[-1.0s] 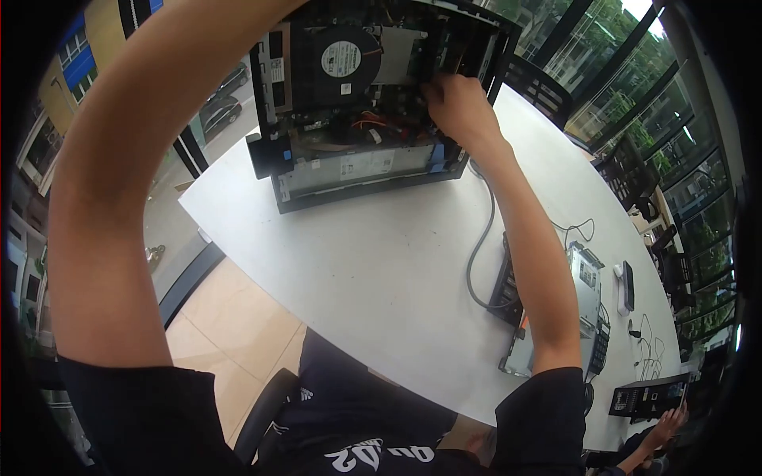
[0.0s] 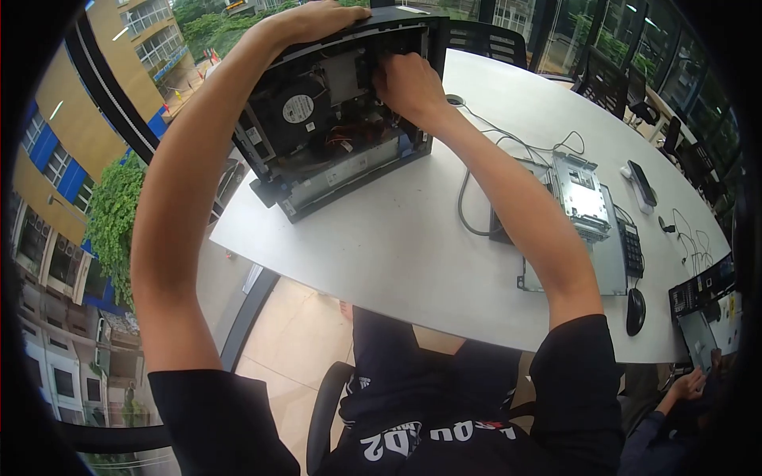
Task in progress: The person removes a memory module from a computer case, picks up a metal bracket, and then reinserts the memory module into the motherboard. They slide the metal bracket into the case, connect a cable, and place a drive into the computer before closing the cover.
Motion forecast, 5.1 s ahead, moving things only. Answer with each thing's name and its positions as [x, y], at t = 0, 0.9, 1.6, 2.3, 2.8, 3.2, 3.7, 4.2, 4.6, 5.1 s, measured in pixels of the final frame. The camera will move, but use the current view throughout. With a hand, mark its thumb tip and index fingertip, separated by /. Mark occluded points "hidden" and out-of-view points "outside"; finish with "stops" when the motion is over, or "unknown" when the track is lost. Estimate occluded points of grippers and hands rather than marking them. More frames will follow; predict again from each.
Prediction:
metal drive bracket with blue handle: [580, 194] [580, 194] [576, 200] [569, 179] [454, 139] [454, 188] [423, 92] [384, 64] [389, 66] [390, 54]
left hand: [361, 12]/[333, 25] [359, 6]/[354, 12] [351, 10]/[369, 8] [348, 10]/[365, 7] [356, 10]/[370, 7] [361, 9]/[372, 9] [363, 8]/[367, 8] [356, 10]/[369, 10] [363, 6]/[369, 9] [344, 11]/[364, 6]
right hand: [380, 76]/[388, 76] [618, 196]/[621, 197] [564, 183]/[576, 190] [547, 183]/[563, 188] [435, 161]/[457, 162] [438, 121]/[437, 155] [476, 72]/[452, 81] [426, 67]/[406, 71] [438, 71]/[411, 73] [442, 55]/[411, 55]

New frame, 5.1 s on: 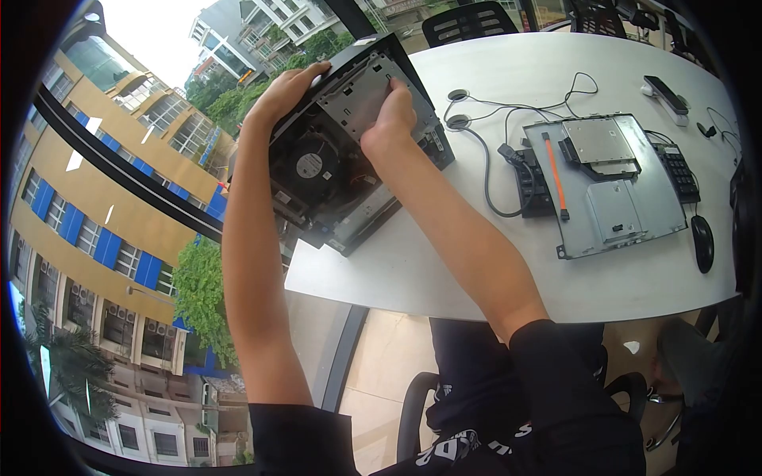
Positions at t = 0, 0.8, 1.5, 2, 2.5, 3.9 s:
left hand: [308, 78]/[324, 64] [318, 69]/[327, 64] [329, 65]/[332, 60] [318, 65]/[326, 59] [311, 67]/[320, 59] [564, 159]/[557, 133]
right hand: [399, 77]/[380, 87] [399, 68]/[377, 79] [398, 67]/[367, 81] [395, 108]/[386, 114] [392, 135]/[388, 152] [636, 152]/[642, 136]

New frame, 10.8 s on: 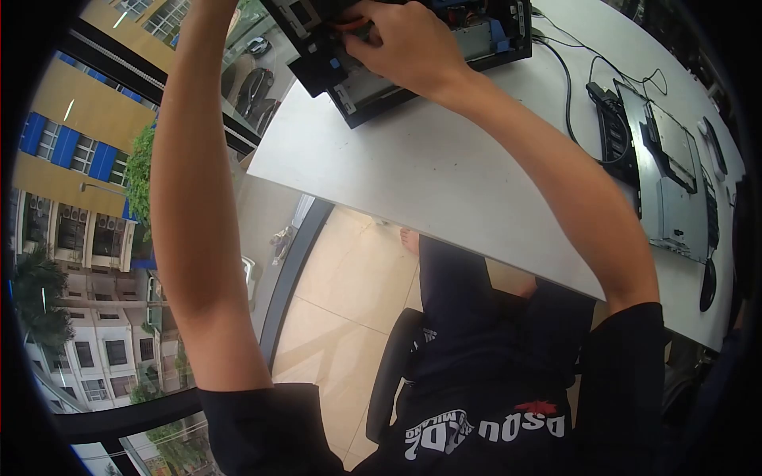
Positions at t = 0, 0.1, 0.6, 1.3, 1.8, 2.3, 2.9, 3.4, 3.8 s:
orange SATA cable: [349, 24] [354, 26] [365, 45] [365, 45] [365, 45] [365, 45] hidden hidden hidden
slim optical drive: [671, 143] [671, 143] [671, 143] [674, 148] [680, 100] [612, 59] [594, 32] [608, 48] [583, 50]
right hand: [350, 36]/[355, 26] [379, 43]/[376, 28] [668, 138]/[674, 87] [662, 165]/[666, 112] [670, 139]/[686, 61] unknown

